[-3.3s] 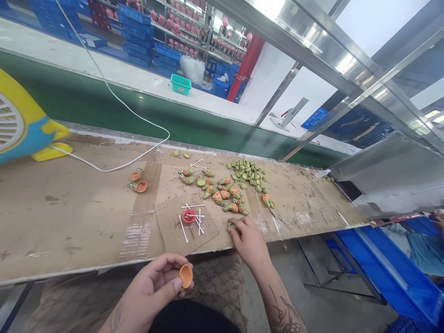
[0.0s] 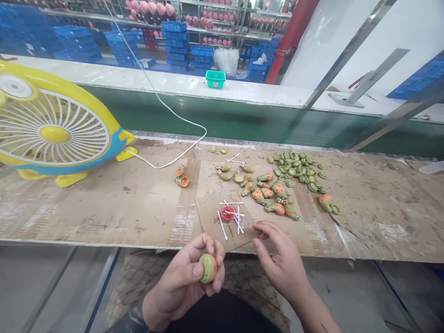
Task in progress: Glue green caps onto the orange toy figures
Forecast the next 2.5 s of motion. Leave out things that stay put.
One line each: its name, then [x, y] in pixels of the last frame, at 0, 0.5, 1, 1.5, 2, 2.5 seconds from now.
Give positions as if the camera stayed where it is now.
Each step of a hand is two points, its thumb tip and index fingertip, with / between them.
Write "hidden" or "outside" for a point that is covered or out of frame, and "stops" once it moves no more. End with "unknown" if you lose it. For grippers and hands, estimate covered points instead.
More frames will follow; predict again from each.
orange and green toy figure: [212, 268] [173, 266] [168, 255] [207, 258] [202, 276] [212, 262]
green cap: [206, 268] [183, 261] [177, 248] [212, 256] [207, 277] [215, 261]
left hand: [200, 271]/[210, 257] [182, 263]/[178, 259] [180, 252]/[178, 246] [208, 263]/[212, 256] [200, 283]/[211, 277] [209, 265]/[220, 259]
right hand: [254, 238]/[251, 228] [271, 235]/[269, 227] [268, 234]/[265, 231] [253, 247]/[245, 235] [251, 243]/[242, 235] [252, 242]/[243, 235]

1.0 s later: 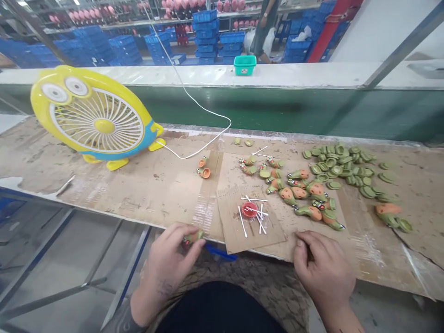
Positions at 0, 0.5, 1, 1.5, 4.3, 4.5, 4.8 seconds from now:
orange and green toy figure: [190, 240] [227, 250] [221, 266] [232, 256] hidden outside outside
green cap: [199, 235] [232, 250] [227, 269] [236, 255] hidden outside outside
left hand: [201, 238]/[200, 233] [228, 255]/[232, 249] [219, 272]/[230, 269] [229, 257]/[241, 255] unknown
right hand: [301, 240]/[296, 235] [279, 250]/[271, 236] [277, 245]/[267, 235] [278, 245]/[268, 235] unknown

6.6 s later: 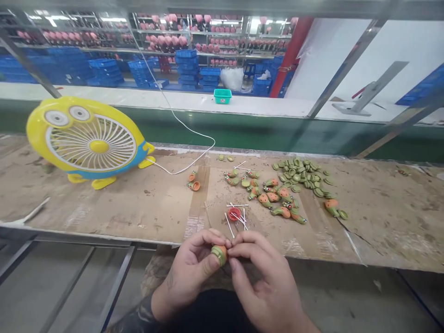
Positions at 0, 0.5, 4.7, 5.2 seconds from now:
orange and green toy figure: [221, 253] [222, 237] hidden [237, 174]
green cap: [217, 255] [222, 235] hidden hidden
left hand: [220, 256]/[223, 246] [226, 242]/[230, 230] [197, 211]/[198, 209] [241, 178]/[240, 173]
right hand: [238, 258]/[227, 259] [235, 236]/[227, 241] unknown

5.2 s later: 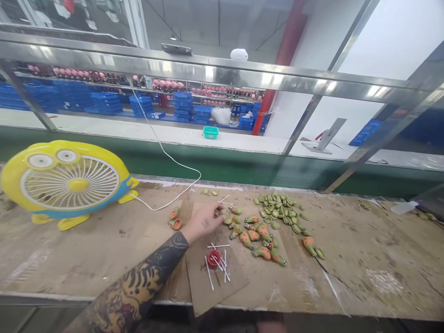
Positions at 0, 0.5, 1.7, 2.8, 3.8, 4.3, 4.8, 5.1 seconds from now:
orange and green toy figure: [176, 224] [177, 224] [176, 259] [186, 272] [186, 267] [187, 275] [183, 263] [177, 258]
white cotton swab: hidden hidden [219, 259] [206, 269] [219, 257] [207, 270] [219, 256] [219, 256]
left hand: [223, 217]/[224, 211] [179, 232]/[183, 222] [181, 266]/[180, 258] [193, 283]/[190, 271] [189, 276]/[192, 258] [192, 284]/[197, 266] [189, 268]/[188, 260] [182, 263]/[183, 254]

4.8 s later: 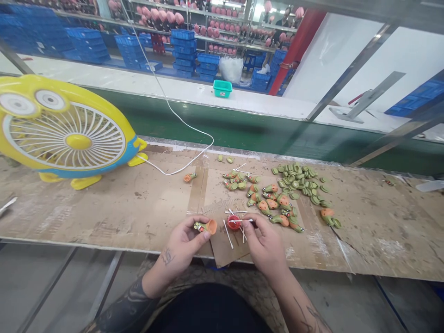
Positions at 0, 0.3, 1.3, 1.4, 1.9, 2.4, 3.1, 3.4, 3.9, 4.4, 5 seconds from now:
orange and green toy figure: [207, 227] [201, 223] [210, 235] [210, 236] [202, 232] [187, 230] [221, 243] [232, 245] [230, 244] [231, 245] [240, 262]
green cap: hidden hidden hidden hidden hidden [323, 202] [306, 227] [297, 248] [290, 249] [292, 249] [251, 263]
white cotton swab: [241, 221] [239, 220] [229, 234] [229, 235] [239, 219] hidden hidden hidden hidden hidden hidden
left hand: [213, 231]/[209, 223] [206, 227]/[204, 218] [210, 231]/[213, 236] [209, 229]/[212, 239] [201, 229]/[205, 230] [187, 229]/[193, 224] [222, 246]/[218, 231] [234, 249]/[229, 234] [230, 245]/[228, 235] [233, 252]/[229, 237] [244, 275]/[240, 254]
right hand: [244, 221]/[238, 223] [242, 220]/[236, 221] [236, 231]/[231, 238] [236, 233]/[230, 239] [243, 218]/[239, 218] [313, 199]/[317, 195] [306, 232]/[303, 217] [297, 250]/[291, 234] [292, 242]/[284, 243] [290, 254]/[282, 243] [248, 268]/[247, 253]

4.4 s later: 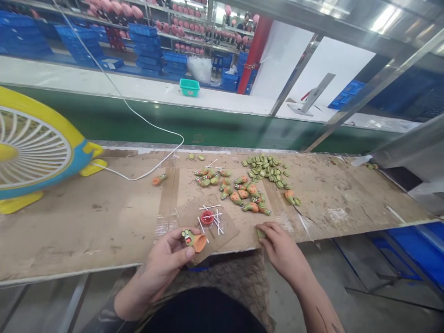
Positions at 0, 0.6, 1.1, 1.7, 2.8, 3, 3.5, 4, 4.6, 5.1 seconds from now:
orange and green toy figure: [195, 241] [203, 255] [204, 253] [211, 251] [236, 252] [274, 215] [280, 212] stops
green cap: [260, 233] [214, 253] [214, 251] [205, 254] [231, 253] [271, 213] [275, 209] stops
orange and green toy figure: [159, 179] [159, 179] [159, 179] [159, 179] [159, 179] [159, 179] [161, 183] [167, 215] [184, 229] [190, 233]
white cotton swab: hidden hidden hidden hidden hidden hidden hidden [210, 217] [212, 217] [205, 229]
left hand: [198, 248]/[198, 235] [210, 268]/[206, 248] [213, 269]/[209, 247] [208, 253]/[211, 239] [232, 253]/[233, 234] [207, 217]/[205, 208] [171, 185]/[161, 179] [171, 212]/[167, 202] [188, 234]/[184, 223] [193, 239]/[190, 228]
right hand: [259, 238]/[253, 230] [214, 260]/[211, 246] [214, 260]/[208, 248] [211, 273]/[213, 241] [231, 261]/[230, 241] [268, 219]/[269, 211] [243, 219]/[240, 209] [211, 217]/[204, 218] [214, 214]/[210, 219] [208, 225]/[203, 231]

